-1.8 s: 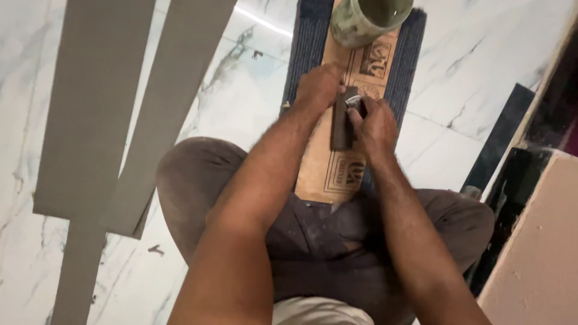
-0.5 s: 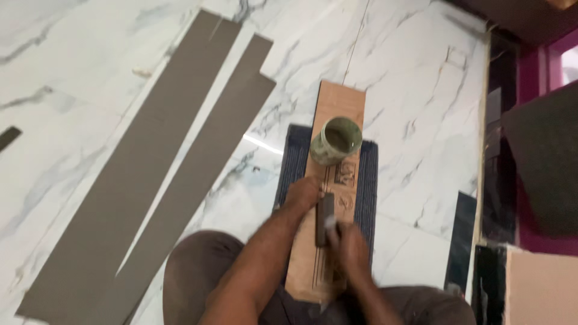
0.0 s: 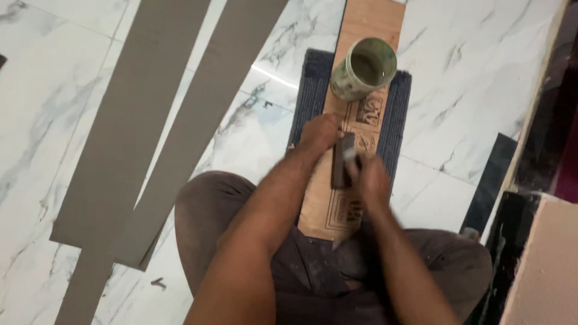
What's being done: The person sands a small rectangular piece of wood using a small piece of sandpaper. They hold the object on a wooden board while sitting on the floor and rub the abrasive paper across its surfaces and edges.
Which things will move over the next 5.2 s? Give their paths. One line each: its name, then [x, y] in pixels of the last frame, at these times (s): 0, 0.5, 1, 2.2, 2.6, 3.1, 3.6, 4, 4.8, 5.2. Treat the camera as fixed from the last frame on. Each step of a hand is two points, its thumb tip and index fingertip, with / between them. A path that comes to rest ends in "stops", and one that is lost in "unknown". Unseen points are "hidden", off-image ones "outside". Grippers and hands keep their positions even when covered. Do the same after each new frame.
small flat metal blade with a shiny edge: [352, 160] [354, 153] [357, 149] [352, 187] [348, 177] [350, 184] [383, 144] [412, 157] [408, 157] [405, 155]
left hand: [343, 136]/[339, 129] [341, 135]/[336, 132] [343, 134]/[339, 128] [341, 132]/[340, 128] [338, 131]/[334, 127] [340, 130]/[336, 127] [367, 111]/[356, 127] [406, 149]/[396, 153] [409, 138]/[386, 150] [401, 121]/[380, 147]
right hand: [349, 162]/[358, 161] [349, 157]/[358, 151] [352, 156]/[359, 153] [346, 191]/[358, 178] [345, 181]/[353, 170] [346, 185]/[353, 172] [375, 150]/[394, 133] [400, 161]/[424, 146] [407, 165]/[416, 147] [407, 163]/[416, 147]

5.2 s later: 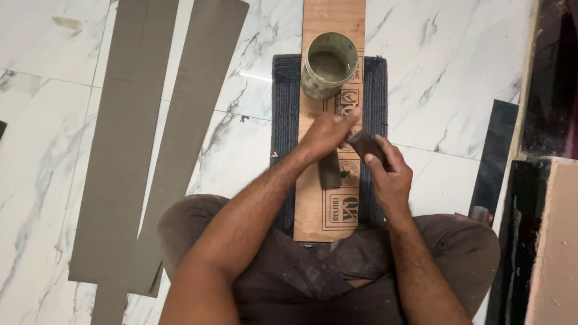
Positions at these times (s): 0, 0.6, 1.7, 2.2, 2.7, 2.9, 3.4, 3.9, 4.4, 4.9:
small flat metal blade with a shiny edge: [367, 147] [351, 66] [342, 167] [338, 183] [333, 182] [330, 140] [333, 141] [334, 145] stops
left hand: [357, 114]/[345, 142] [335, 149]/[332, 134] [325, 132]/[321, 128] [325, 132]/[320, 127] [321, 130]/[319, 128] [319, 130]/[318, 130] stops
right hand: [369, 156]/[378, 137] [353, 70]/[356, 59] [336, 174]/[346, 156] [333, 190]/[344, 173] [328, 185]/[338, 173] [325, 150]/[335, 142] [328, 149]/[338, 141] [331, 153]/[338, 150] stops

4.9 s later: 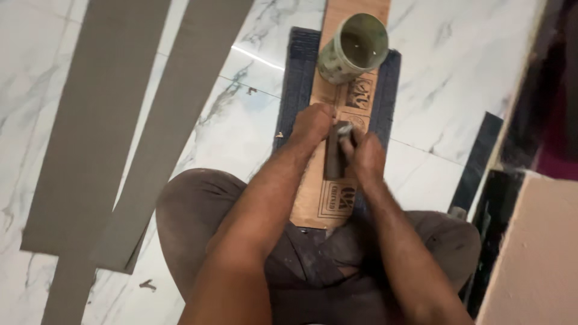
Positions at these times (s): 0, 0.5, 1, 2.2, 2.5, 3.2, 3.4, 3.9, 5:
small flat metal blade with a shiny edge: [348, 135] [345, 141] [342, 160] [358, 47] [393, 97] [346, 149] [349, 149] [356, 136] [350, 166]
left hand: [332, 118]/[331, 118] [333, 116]/[332, 114] [334, 116]/[333, 115] [328, 113]/[331, 114] [331, 109]/[329, 113] [356, 115]/[351, 95] [500, 40]/outside [355, 107]/[341, 102] [335, 100]/[327, 93]
right hand: [342, 142]/[353, 135] [342, 146]/[352, 139] [338, 160]/[347, 153] [359, 51]/[359, 41] [403, 96]/[402, 84] [340, 160]/[347, 152] [344, 154]/[352, 144] [351, 146]/[357, 140] [347, 170]/[356, 161]

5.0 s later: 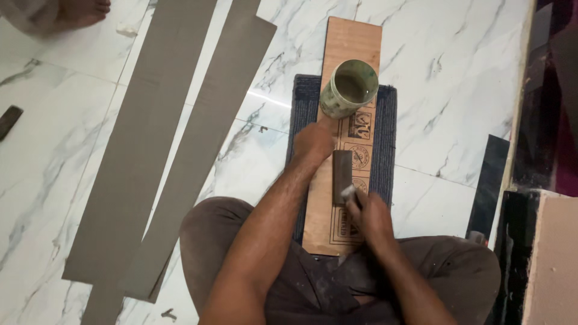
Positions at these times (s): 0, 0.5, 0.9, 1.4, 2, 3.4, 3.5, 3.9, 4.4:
small flat metal blade with a shiny edge: [351, 196] [351, 202] [351, 192] [351, 198] [347, 174] [342, 168] [345, 159] stops
left hand: [332, 137]/[325, 132] [344, 131]/[334, 134] [330, 148]/[321, 143] [335, 168]/[333, 146] [335, 167]/[336, 148] [328, 164]/[330, 149] stops
right hand: [349, 200]/[357, 191] [347, 205]/[355, 196] [349, 197]/[353, 197] [347, 202]/[355, 192] [346, 183]/[351, 184] [340, 176]/[347, 177] [341, 170]/[350, 168] [341, 167]/[352, 171] [342, 167]/[353, 162]

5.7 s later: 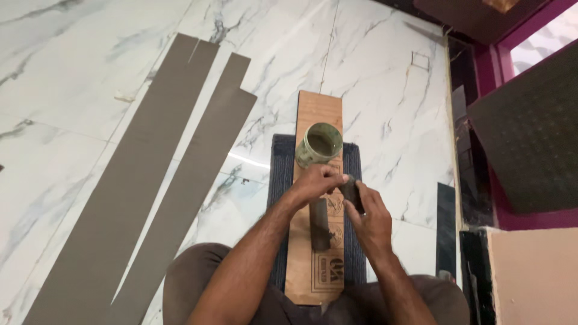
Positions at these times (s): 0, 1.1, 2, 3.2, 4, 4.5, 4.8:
small flat metal blade with a shiny edge: [351, 192] [328, 143] [329, 216] [326, 231] [331, 217] [330, 217] [334, 209]
left hand: [347, 179]/[337, 188] [297, 141]/[291, 140] [312, 180]/[308, 178] [315, 164]/[307, 170] [308, 162]/[304, 164] [309, 161]/[303, 165] [304, 172]/[304, 173]
right hand: [345, 202]/[359, 181] [338, 140]/[337, 135] [325, 220]/[330, 217] [323, 234]/[329, 228] [327, 223]/[331, 216] [327, 222]/[332, 217] [328, 213]/[334, 209]

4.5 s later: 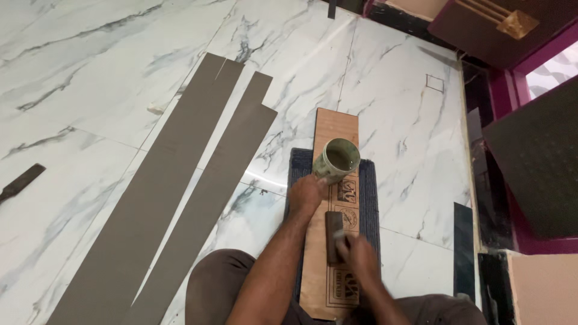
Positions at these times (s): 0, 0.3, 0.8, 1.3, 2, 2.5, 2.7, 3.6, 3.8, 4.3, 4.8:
small flat metal blade with a shiny edge: [342, 239] [346, 231] [343, 228] [342, 225] [341, 243] [347, 211] [366, 173] [353, 212] [343, 230] [341, 239] [339, 235]
left hand: [324, 181]/[318, 185] [318, 193]/[318, 194] [325, 195]/[322, 199] [321, 200]/[319, 205] [324, 207]/[320, 202] [324, 213]/[317, 207] [327, 213]/[317, 209] [324, 208]/[322, 203] stops
right hand: [339, 243]/[344, 239] [341, 234]/[347, 232] [338, 233]/[343, 229] [340, 228]/[345, 224] [338, 247]/[344, 240] [343, 215]/[347, 208] [365, 176]/[367, 166] [363, 216]/[361, 208] [345, 234]/[346, 226] [337, 245]/[346, 237] [336, 241]/[341, 233]

